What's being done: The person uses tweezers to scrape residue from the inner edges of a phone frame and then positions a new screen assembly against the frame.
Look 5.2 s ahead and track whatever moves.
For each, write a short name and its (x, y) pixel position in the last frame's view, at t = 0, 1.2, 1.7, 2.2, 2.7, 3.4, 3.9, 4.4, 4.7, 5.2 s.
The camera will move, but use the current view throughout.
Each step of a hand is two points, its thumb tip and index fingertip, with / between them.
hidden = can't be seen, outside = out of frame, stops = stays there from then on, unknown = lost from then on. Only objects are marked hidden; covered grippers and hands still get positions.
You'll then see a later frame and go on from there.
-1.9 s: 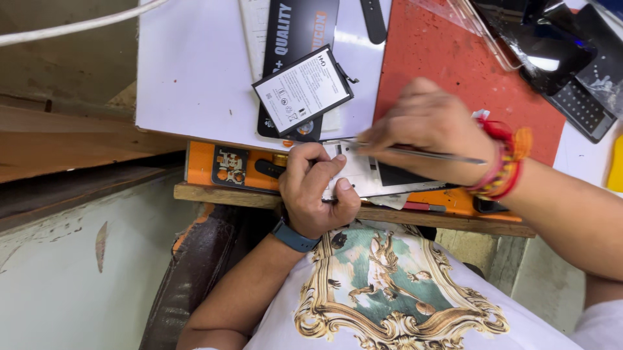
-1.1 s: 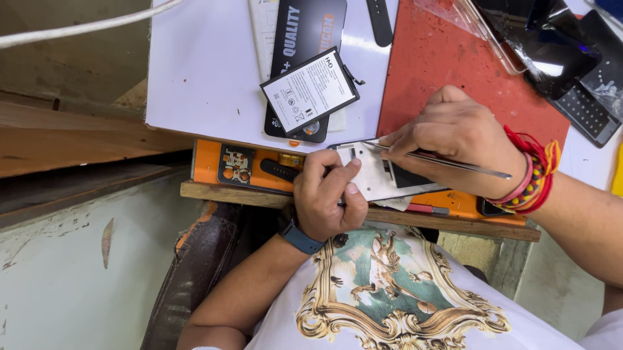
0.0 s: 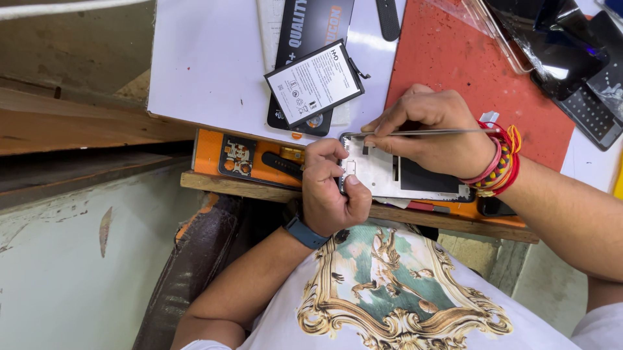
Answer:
black and silver phone frame: (405, 169) (403, 172) (403, 172) (400, 174) (400, 175) (403, 171) (402, 170) (406, 185) (378, 153) (373, 134)
metal tweezers: (428, 132) (423, 147) (437, 142) (428, 168) (424, 174) (460, 141) (482, 155) (532, 182) (579, 140) (512, 135)
left hand: (353, 174)/(338, 165) (353, 173)/(338, 166) (353, 172)/(339, 166) (351, 173)/(337, 166) (351, 172)/(337, 165) (351, 174)/(338, 166) (352, 167)/(334, 153) (347, 177)/(323, 139) (313, 180)/(261, 164) (314, 145)/(277, 118)
right hand: (373, 146)/(382, 136) (375, 148)/(386, 143) (379, 148)/(397, 141) (378, 157)/(389, 152) (378, 163)/(382, 156) (393, 145)/(410, 139) (452, 131)/(458, 126) (508, 130)/(503, 144) (562, 117)/(552, 115) (485, 136)/(507, 124)

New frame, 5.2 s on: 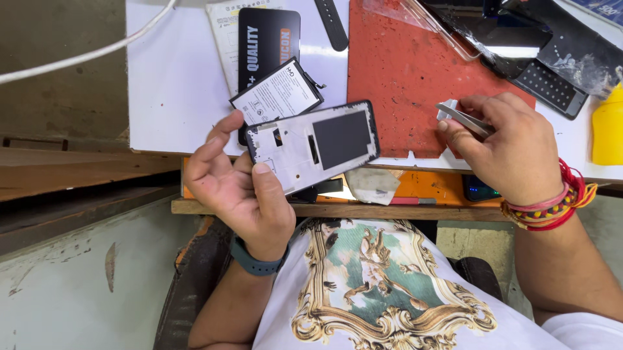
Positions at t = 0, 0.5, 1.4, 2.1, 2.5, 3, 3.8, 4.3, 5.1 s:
black and silver phone frame: (313, 147) (334, 159) (365, 173) (355, 150) (348, 137) (356, 139) (360, 146) (353, 142) (344, 149)
metal tweezers: (471, 122) (486, 128) (522, 140) (461, 199) (414, 166) (398, 141) (383, 147) (382, 144) (453, 146)
left hand: (260, 165)/(216, 147) (260, 172)/(225, 145) (294, 172)/(280, 129) (310, 178)/(313, 142) (326, 183)/(310, 151) (341, 180)/(327, 158) (345, 182)/(335, 164) (342, 180)/(327, 160) (320, 176)/(316, 151)
right hand: (445, 126)/(465, 111) (457, 127)/(470, 111) (452, 166)/(447, 141) (409, 170)/(425, 152) (412, 175)/(410, 164) (398, 147)/(422, 157) (382, 155)/(410, 160) (382, 148)/(404, 155) (424, 154)/(429, 150)

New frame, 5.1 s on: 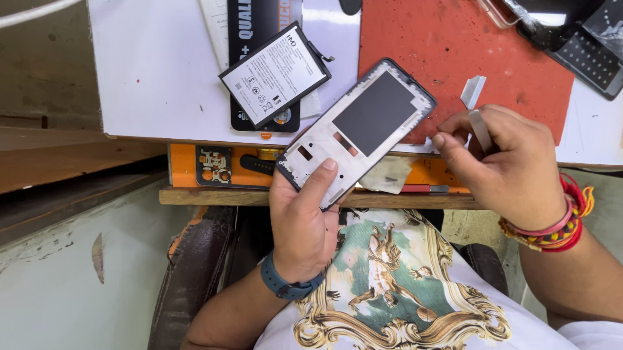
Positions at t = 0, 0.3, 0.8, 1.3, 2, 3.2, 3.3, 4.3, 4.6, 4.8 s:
black and silver phone frame: (356, 134) (384, 149) (394, 153) (372, 125) (384, 123) stops
metal tweezers: (480, 131) (465, 148) (485, 166) (512, 157) (473, 157) (451, 167) (451, 165) (458, 161) (456, 162) (453, 163)
left hand: (329, 165)/(325, 136) (334, 174)/(338, 145) (334, 179)/(340, 147) (352, 177)/(337, 141) (359, 173)/(351, 135) stops
right hand: (446, 140)/(451, 135) (427, 166)/(418, 157) (429, 174)/(425, 162) (545, 136)/(490, 150) (434, 143)/(454, 135) (407, 141)/(432, 150) (409, 138)/(435, 148) (408, 138)/(436, 147) (411, 134)/(436, 146) (408, 139)/(432, 147)

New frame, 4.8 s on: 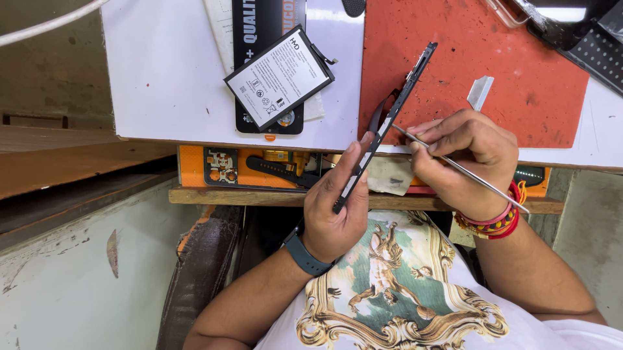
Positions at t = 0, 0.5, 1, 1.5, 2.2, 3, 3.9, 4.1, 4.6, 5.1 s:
black and silver phone frame: (385, 127) (380, 124) (355, 115) (363, 119) (381, 131) (384, 135) (379, 134) (375, 134) (359, 122) (346, 131)
metal tweezers: (460, 169) (464, 172) (425, 161) (479, 177) (488, 146) (453, 152) (446, 158) (447, 159) (437, 156) (456, 145)
left hand: (361, 176)/(354, 142) (361, 175)/(348, 139) (342, 169)/(325, 127) (345, 175)/(327, 131) (361, 183)/(353, 148) (363, 187)/(357, 150) (363, 186)/(350, 149) (363, 187)/(349, 149) (351, 177)/(327, 134) (334, 173)/(319, 130)
right hand: (414, 144)/(438, 152) (415, 148)/(441, 154) (406, 143)/(387, 127) (441, 151)/(448, 151) (436, 117)/(458, 115) (415, 109)/(436, 126) (412, 118)/(432, 134) (411, 119)/(431, 132) (408, 105)/(423, 119) (414, 101)/(435, 117)

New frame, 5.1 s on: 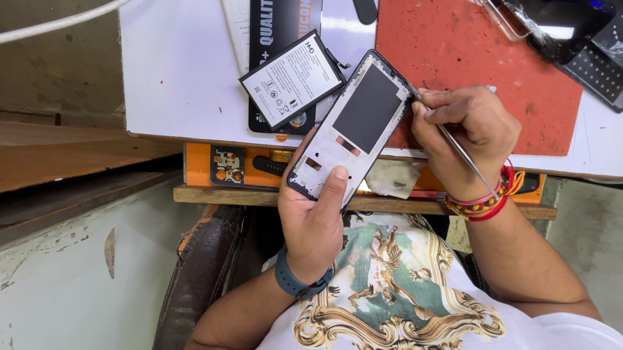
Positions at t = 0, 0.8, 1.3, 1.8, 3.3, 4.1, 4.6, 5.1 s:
black and silver phone frame: (352, 130) (358, 125) (373, 119) (349, 120) (369, 119) (417, 108) (435, 116) (417, 153)
metal tweezers: (456, 146) (505, 140) (564, 144) (533, 166) (411, 184) (467, 180) (499, 172) (487, 191)
left hand: (340, 170)/(326, 129) (343, 177)/(329, 141) (345, 171)/(348, 139) (337, 175)/(322, 145) (331, 157)/(338, 121) (299, 165)/(364, 113) (304, 138)/(394, 121) (363, 110)/(456, 137)
right hand: (417, 104)/(436, 119) (474, 97)/(488, 104) (544, 97)/(551, 92) (504, 157)/(443, 183) (402, 169)/(401, 131) (414, 177)/(410, 177) (441, 173)/(437, 180) (440, 195)/(437, 190)

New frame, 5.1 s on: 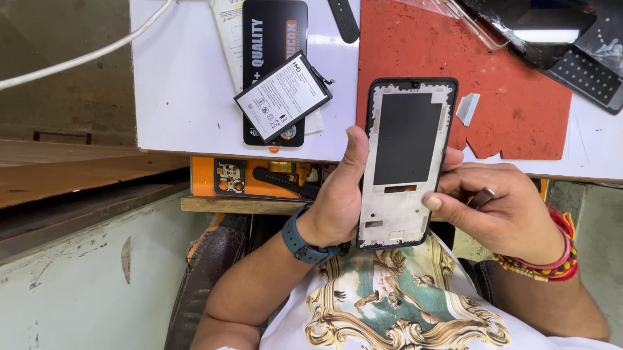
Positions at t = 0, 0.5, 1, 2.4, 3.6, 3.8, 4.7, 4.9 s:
black and silver phone frame: (405, 163) (399, 210) (391, 203) (387, 203) (386, 202) (386, 202) (377, 174) (377, 174)
metal tweezers: (481, 199) (572, 186) (510, 148) (506, 157) (498, 145) (494, 146) (506, 98) (475, 99)
left hand: (344, 125)/(440, 147) (354, 153)/(432, 190) (356, 157)/(421, 166) (359, 160)/(419, 171) (357, 156)/(416, 172) (357, 157)/(416, 171) (381, 207)/(359, 124) (373, 191)/(379, 139)
right hand: (433, 203)/(431, 199) (594, 153)/(567, 168) (457, 143)/(491, 134) (452, 137)/(476, 142) (443, 142)/(470, 138) (440, 142)/(468, 141) (488, 135)/(503, 105) (471, 119)/(481, 95)

